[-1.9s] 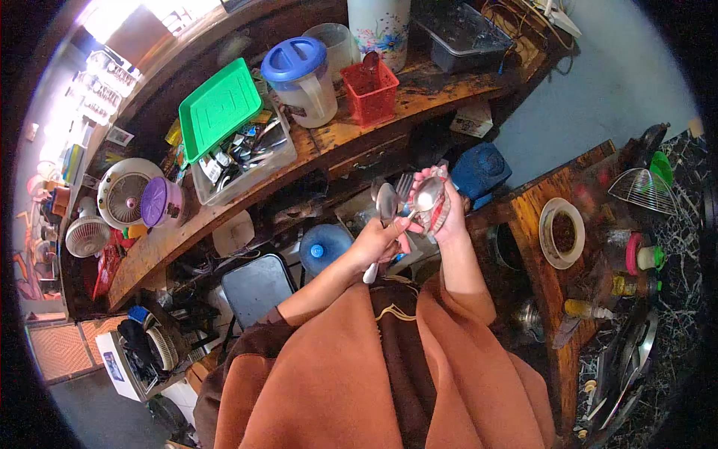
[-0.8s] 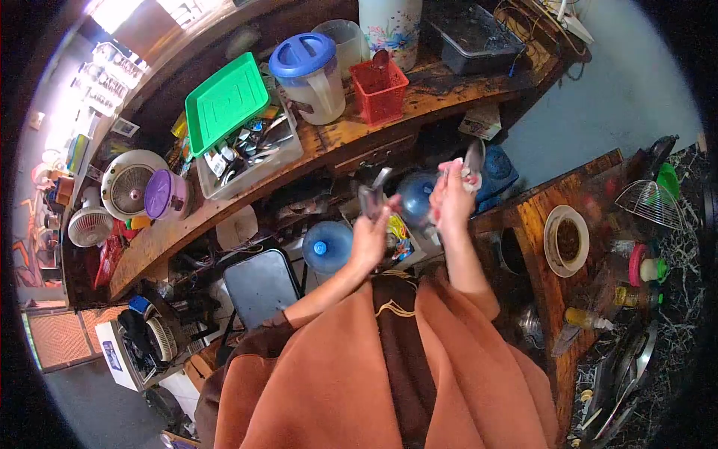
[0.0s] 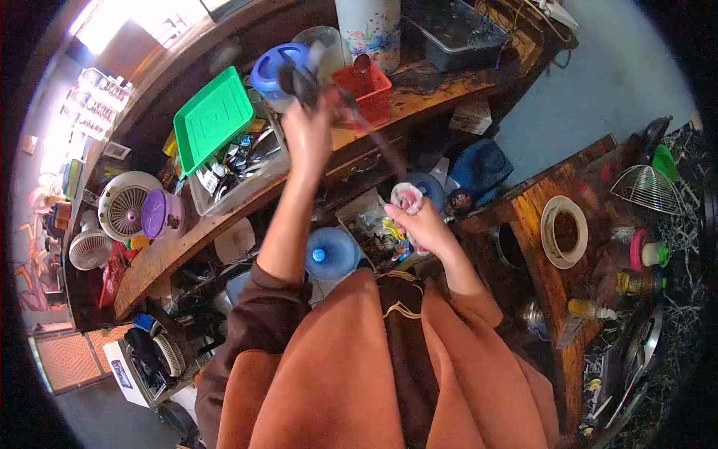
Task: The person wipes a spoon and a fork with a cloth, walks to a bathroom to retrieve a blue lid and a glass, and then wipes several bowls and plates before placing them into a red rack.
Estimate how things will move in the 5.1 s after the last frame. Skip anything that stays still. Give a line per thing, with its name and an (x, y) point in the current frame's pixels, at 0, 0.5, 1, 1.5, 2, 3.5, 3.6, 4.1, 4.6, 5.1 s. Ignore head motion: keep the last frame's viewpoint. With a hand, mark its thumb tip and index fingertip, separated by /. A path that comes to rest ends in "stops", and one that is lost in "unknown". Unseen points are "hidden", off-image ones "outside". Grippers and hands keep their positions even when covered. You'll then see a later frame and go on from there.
red and white cloth: (406, 199) (420, 228) (421, 237) (430, 226) (426, 192) (421, 205) (412, 220) (395, 228) (389, 228) (411, 229)
metal spoon: (368, 129) (382, 33) (373, 52) (364, 71) (364, 71) (364, 71) (364, 71) (364, 71) (364, 71) hidden
metal fork: hidden hidden hidden (386, 121) hidden (428, 203) (429, 201) (384, 200) (368, 184) (356, 48)
metal spoon: (303, 88) (323, 101) (343, 114) (361, 127) (384, 206) (390, 228) (390, 227) (360, 176) (331, 162) (326, 22)
left hand: (334, 92)/(332, 96) (371, 48)/(364, 47) (379, 60)/(369, 50) (373, 140)/(386, 143) (398, 219)/(397, 217) (402, 237)/(399, 260) (401, 239)/(400, 248) (383, 192)/(386, 188) (361, 174)/(359, 178) (342, 29)/(333, 30)
right hand: (389, 205)/(393, 215) (405, 233)/(409, 234) (407, 241)/(412, 244) (430, 212)/(418, 209) (404, 187)/(406, 174) (434, 180)/(421, 182) (420, 190)/(409, 193) (383, 211)/(390, 232) (382, 219)/(383, 228) (403, 222)/(401, 231)

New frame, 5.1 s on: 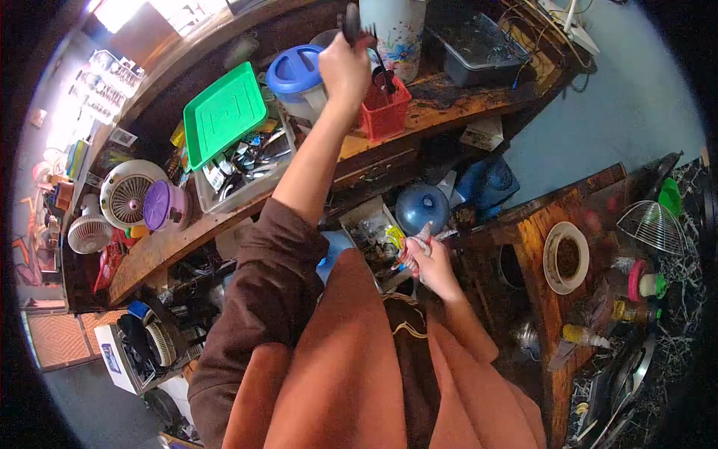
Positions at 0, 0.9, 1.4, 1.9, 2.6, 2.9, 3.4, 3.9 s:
red and white cloth: (417, 247) (434, 245) (433, 209) (447, 216) (459, 226) (423, 229) (446, 224) (414, 258)
metal spoon: (351, 27) (370, 121) (410, 221) (421, 245) (441, 250) (456, 217) (438, 261) (393, 210)
metal spoon: hidden hidden (396, 219) (396, 282) (412, 251) (408, 251) (385, 220) (364, 185)
left hand: (367, 37)/(358, 36) (374, 130)/(382, 133) (406, 230)/(410, 227) (414, 258)/(419, 268) (419, 258)/(419, 271) (418, 251)/(418, 258) (398, 230)/(394, 234) (386, 195)/(388, 197)
right hand: (410, 240)/(407, 248) (433, 230)/(420, 235) (421, 205)/(425, 204) (430, 205)/(436, 214) (474, 198)/(467, 227) (417, 226)/(409, 221) (444, 214)/(432, 225) (404, 241)/(397, 254)

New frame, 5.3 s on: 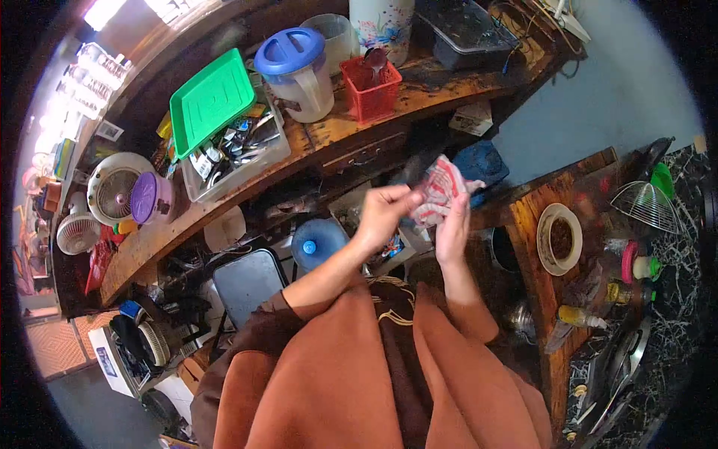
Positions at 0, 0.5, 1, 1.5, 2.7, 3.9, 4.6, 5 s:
red and white cloth: (440, 189) (411, 195) (429, 199) (415, 198) (404, 232) (278, 343) (238, 385) (209, 381)
metal spoon: (411, 177) (398, 215) (416, 226) (418, 207) (366, 42) hidden hidden hidden
left hand: (419, 198)/(421, 205) (392, 226)/(394, 220) (410, 234)/(417, 247) (400, 231)/(402, 252) (358, 30)/(364, 19) (278, 364)/(270, 367) (235, 402)/(232, 402) (197, 398)/(196, 395)
right hand: (466, 193)/(447, 168) (415, 167)/(400, 191) (423, 183)/(426, 188) (411, 185)/(406, 183) (407, 212)/(402, 212) (274, 328)/(269, 326) (238, 389)/(231, 384) (218, 384)/(212, 384)

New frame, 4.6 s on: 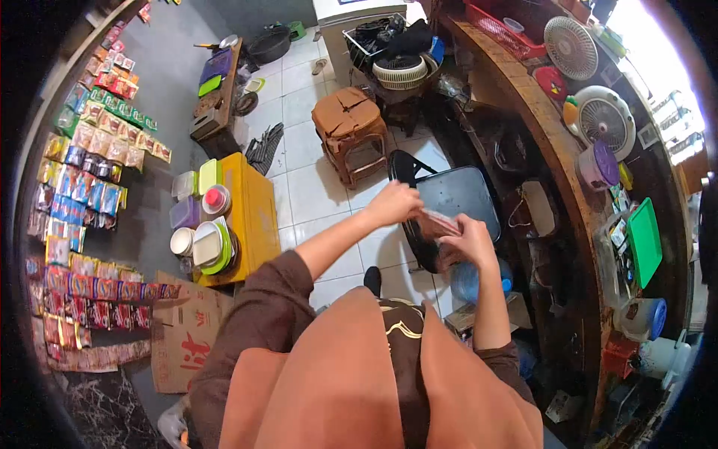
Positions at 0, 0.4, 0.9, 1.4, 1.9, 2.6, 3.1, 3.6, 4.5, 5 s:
red and white cloth: (439, 224) (443, 183) (398, 194) hidden hidden hidden hidden hidden hidden hidden
left hand: (415, 214)/(415, 209) (415, 152)/(420, 151) (329, 210)/(327, 195) (224, 160)/(227, 157) (223, 76)/(226, 76) (223, 28)/(225, 28) outside outside outside outside
right hand: (451, 235)/(457, 227) (454, 205)/(457, 199) (366, 225)/(368, 215) (243, 175)/(244, 171) (260, 73)/(263, 72) (253, 13)/(255, 13) outside outside outside outside

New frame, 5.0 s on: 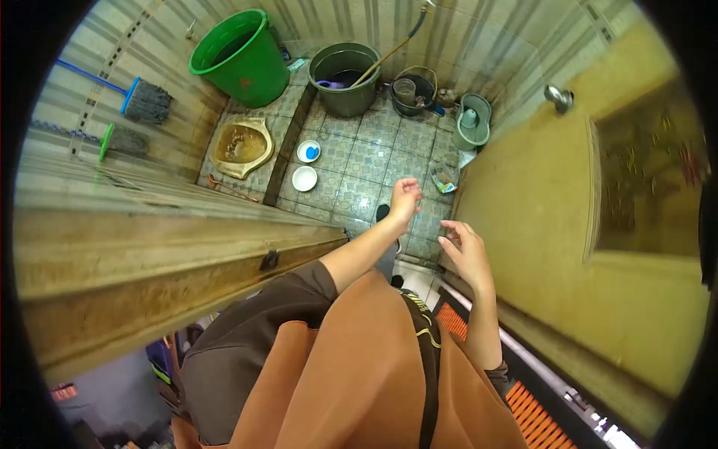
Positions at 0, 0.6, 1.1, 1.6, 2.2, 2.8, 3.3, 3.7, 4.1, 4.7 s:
blue plastic lids: (312, 152) (312, 152) (312, 152) (308, 151) (305, 146) (251, 103) (296, 207) (378, 401) (305, 418) (158, 345)
clear glass mug: hidden (322, 134) (322, 134) (322, 134) (323, 132) (281, 78) (289, 159) (348, 352) (280, 359) (192, 294)
left hand: (419, 191)/(415, 183) (326, 133)/(324, 132) (312, 142)/(308, 142) (317, 157)/(312, 154) (311, 150)/(307, 148) (253, 103)/(246, 110) (310, 201)/(305, 212) (385, 401)/(384, 402) (308, 424)/(306, 420) (155, 350)/(159, 346)
right hand: (444, 240)/(447, 223) (398, 115)/(395, 111) (339, 126)/(340, 128) (329, 128)/(324, 126) (329, 134)/(331, 134) (292, 77)/(301, 72) (291, 131)/(290, 120) (337, 342)/(333, 327) (270, 350)/(282, 344) (180, 289)/(190, 286)

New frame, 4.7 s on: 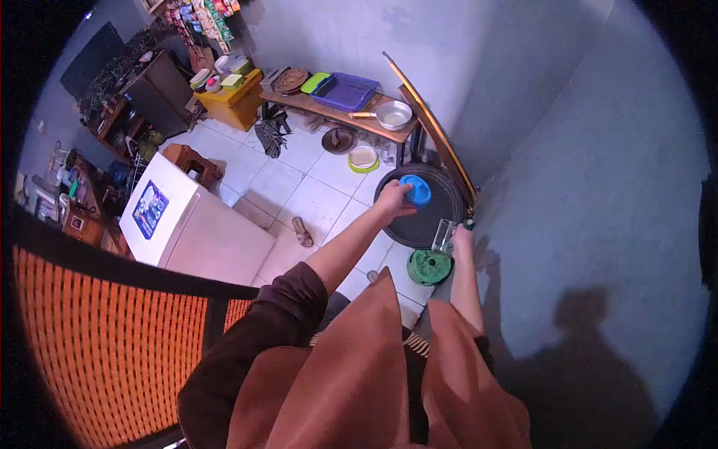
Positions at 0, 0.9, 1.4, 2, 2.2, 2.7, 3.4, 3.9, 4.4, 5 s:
red and white cloth: hidden hidden hidden (132, 140) (132, 140) (132, 140) (129, 146) (109, 120) (111, 119) (109, 109)
blue plastic lids: (415, 191) (230, 124) (216, 75) (168, 94) (169, 88) (153, 85) (118, 127) (115, 121) (114, 111) (118, 114)
clear glass mug: (444, 237) (267, 105) (240, 70) (185, 80) (170, 78) (148, 83) (111, 126) (108, 119) stops
left hand: (411, 184)/(410, 185) (221, 124)/(225, 125) (208, 76)/(214, 75) (162, 95)/(165, 94) (164, 85)/(170, 82) (150, 85)/(151, 82) (115, 132)/(116, 128) (111, 124)/(113, 122) (112, 109)/(114, 110) (115, 113)/(117, 113)
right hand: (455, 226)/(453, 235) (279, 106)/(283, 111) (246, 72)/(250, 73) (189, 79)/(192, 80) (175, 76)/(177, 76) (155, 85)/(153, 84) (130, 143)/(134, 144) (112, 116)/(112, 119) (112, 116)/(110, 121) (111, 107)/(108, 111)

